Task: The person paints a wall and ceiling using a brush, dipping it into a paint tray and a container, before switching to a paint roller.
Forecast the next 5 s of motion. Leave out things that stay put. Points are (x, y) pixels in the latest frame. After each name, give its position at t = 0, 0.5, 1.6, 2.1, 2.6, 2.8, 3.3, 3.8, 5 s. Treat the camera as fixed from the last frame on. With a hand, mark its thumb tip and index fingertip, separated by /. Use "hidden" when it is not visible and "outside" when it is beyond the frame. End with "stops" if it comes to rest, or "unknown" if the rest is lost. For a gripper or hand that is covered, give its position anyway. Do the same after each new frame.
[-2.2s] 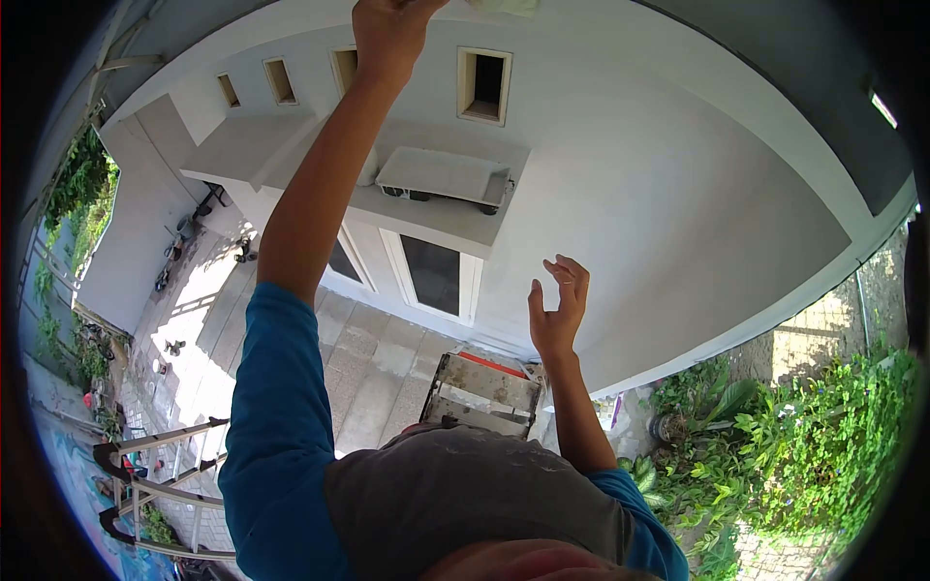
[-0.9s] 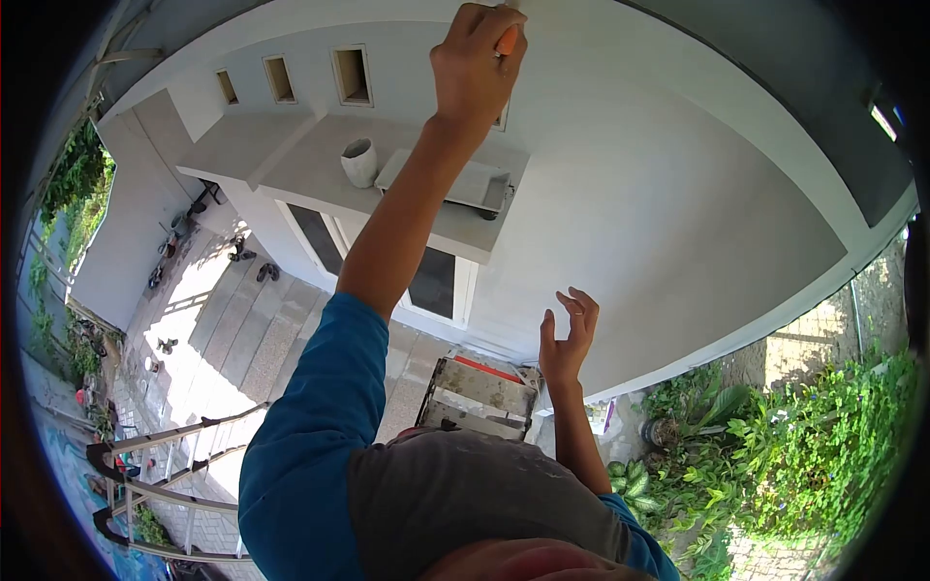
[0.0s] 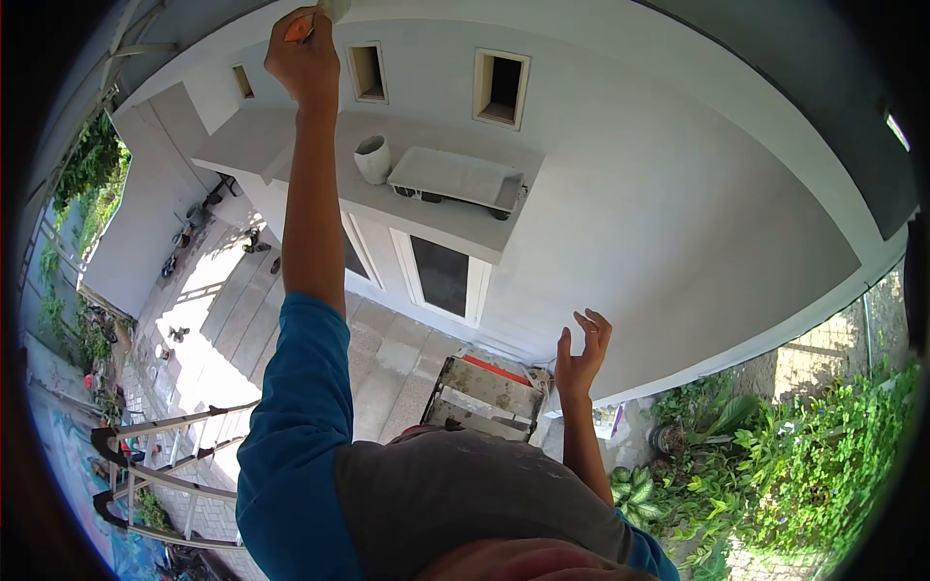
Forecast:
paintbrush with orange handle: (320, 15) (655, 47) (707, 64) (448, 24) (447, 26) (600, 63) (366, 38) (426, 10) (463, 17)
left hand: (334, 10)/(326, 9) (650, 43)/(645, 29) (707, 79)/(709, 71) (444, 20)/(437, 16) (449, 20)/(450, 12) (599, 74)/(603, 67) (362, 40)/(359, 38) (425, 4)/outside (465, 14)/(466, 6)

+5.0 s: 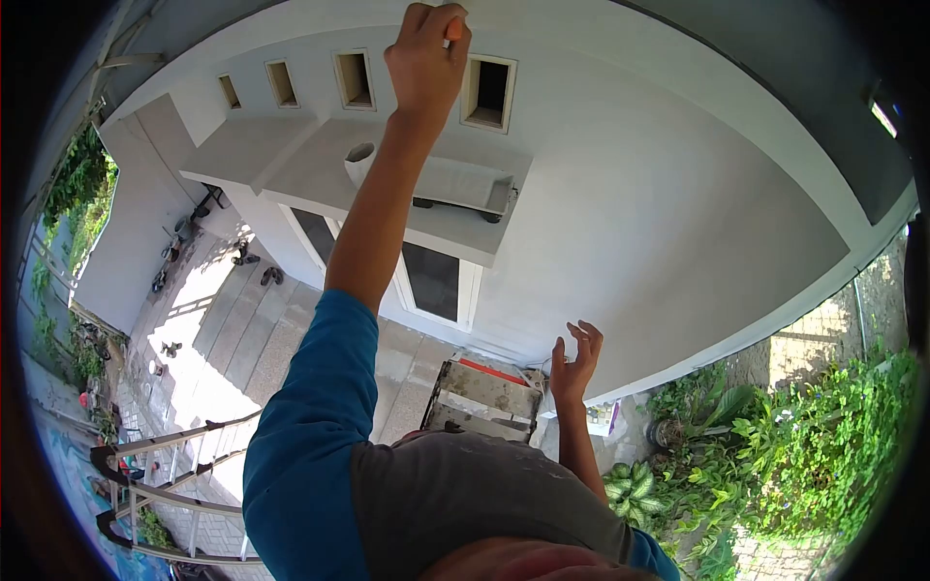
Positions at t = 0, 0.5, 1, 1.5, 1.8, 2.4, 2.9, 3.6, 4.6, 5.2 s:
paintbrush with orange handle: (456, 23) (671, 91) (386, 113) (546, 251) (537, 263) (650, 150) (740, 148) (567, 49) (554, 41) (419, 42)
left hand: (458, 20)/(459, 12) (663, 104)/(668, 100) (395, 118)/(389, 105) (539, 260)/(546, 247) (529, 270)/(536, 252) (470, 377)/(470, 359) (467, 381)/(469, 366) (468, 378)/(468, 366) (466, 364)/(468, 351) (439, 237)/(437, 221)
right hand: (561, 342)/(569, 327) (567, 343)/(574, 330) (548, 324)/(556, 307) (546, 269)/(557, 245) (532, 264)/(540, 257) (666, 144)/(660, 146) (756, 152)/(751, 147) (557, 48)/(566, 46) (536, 24)/(542, 21) (413, 45)/(419, 40)

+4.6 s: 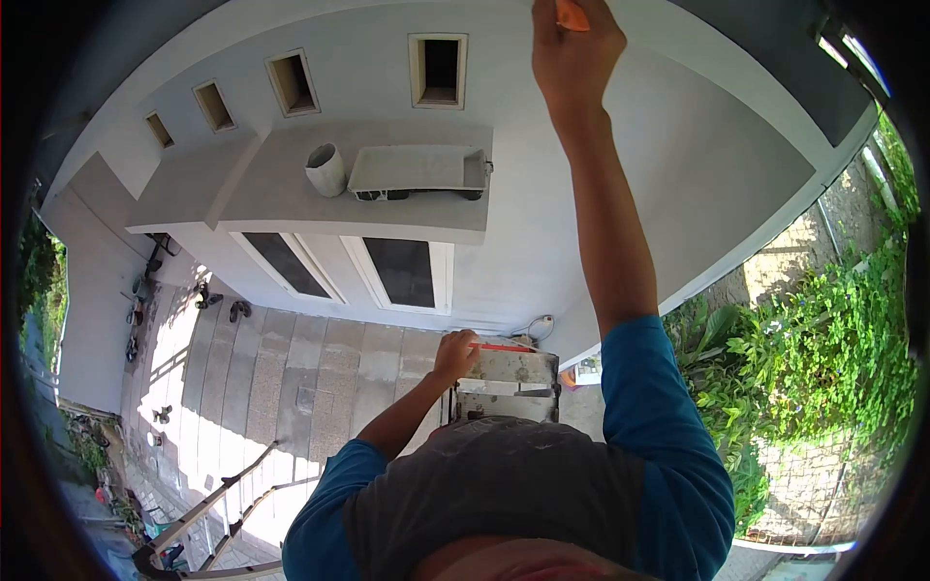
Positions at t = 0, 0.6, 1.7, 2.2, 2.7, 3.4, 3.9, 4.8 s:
paintbrush with orange handle: (567, 12) (414, 16) (287, 40) outside outside (536, 127) (489, 173) (363, 114)
left hand: (478, 347)/(476, 334) (423, 226)/(417, 211) stops
right hand: outside (407, 20)/(413, 15) (281, 35)/(282, 28) outside outside (548, 135)/(547, 131) (494, 181)/(494, 175) (373, 105)/(374, 106)

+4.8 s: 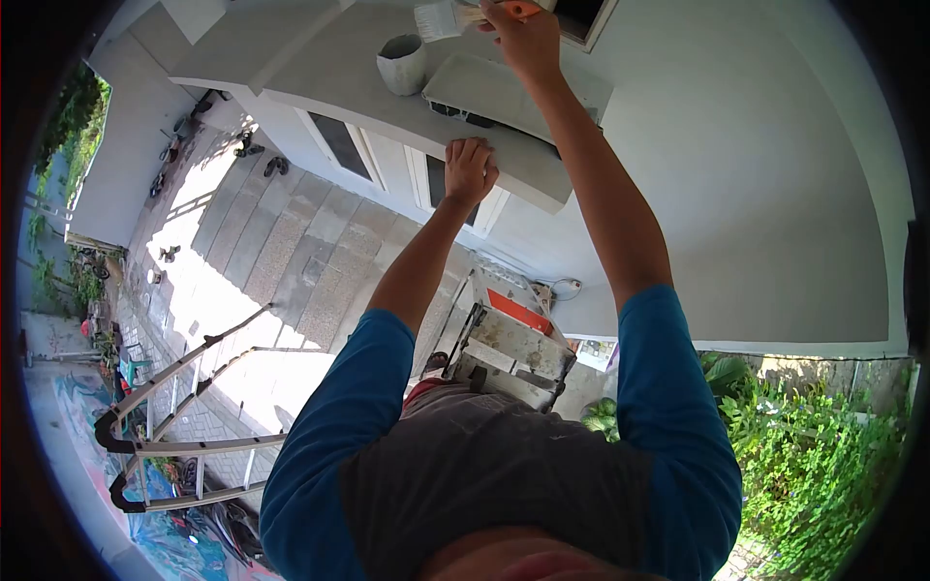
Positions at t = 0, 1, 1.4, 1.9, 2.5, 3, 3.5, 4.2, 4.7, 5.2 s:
paintbrush with orange handle: (472, 15) (393, 42) (397, 49) stops
long-handled paint roller: hidden hidden hidden (561, 384) (542, 389) (535, 388) (566, 399) (665, 402) (653, 321) (568, 238)
left hand: (491, 160)/(491, 151) (494, 163)/(492, 152) (493, 162)/(491, 151) (492, 163)/(493, 154) (524, 342)/(529, 325) (528, 339)/(524, 324) (527, 339)/(524, 324) (583, 378)/(596, 353) (627, 353)/(627, 355) (596, 277)/(599, 276)
right hand: (489, 8)/(490, 10) (388, 54)/(391, 42) (399, 56)/(397, 37) (598, 254)/(600, 243) (551, 385)/(556, 378) (538, 386)/(538, 380) (564, 400)/(564, 397) (655, 386)/(650, 390) (650, 355)/(666, 330) (614, 358)/(626, 340)

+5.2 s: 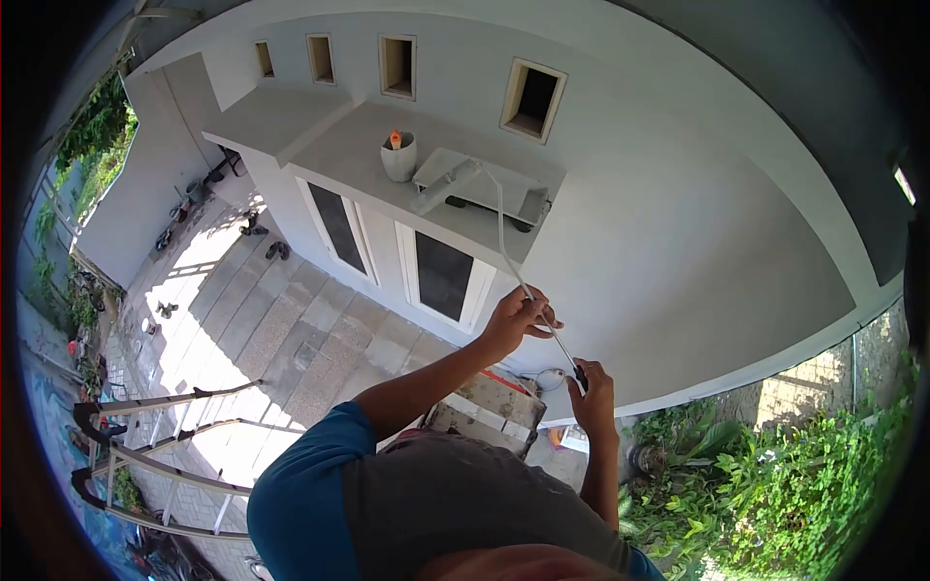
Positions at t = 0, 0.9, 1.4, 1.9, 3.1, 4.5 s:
long-handled paint roller: (509, 261) (544, 236) (543, 250) (552, 249) (519, 219) (519, 225)
left hand: (540, 300)/(544, 302) (474, 198)/(431, 193) (467, 193)/(438, 183) (459, 179)/(457, 169) (482, 372)/(481, 364) (482, 368)/(477, 367)
right hand: (571, 379)/(578, 361) (579, 348)/(581, 335) (574, 365)/(578, 354) (579, 368)/(580, 356) (559, 282)/(559, 264) (562, 286)/(559, 269)

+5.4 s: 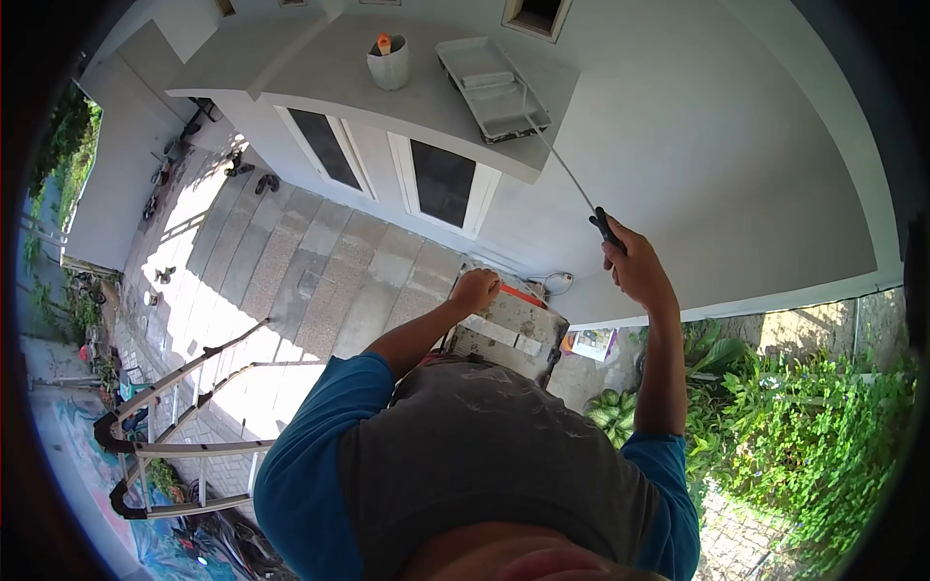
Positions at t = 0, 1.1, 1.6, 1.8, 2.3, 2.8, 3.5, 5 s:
long-handled paint roller: (552, 151) (572, 172) (572, 176) (565, 167) (572, 164) (579, 179) (585, 171) (583, 171)
left hand: (499, 284)/(495, 283) (453, 149)/(451, 122) stops
right hand: (605, 246)/(604, 216) (620, 275)/(620, 241) (624, 279)/(625, 240) (614, 259)/(614, 221) (625, 267)/(625, 224) (642, 278)/(639, 234) (647, 277)/(644, 233) (665, 265)/(634, 238)

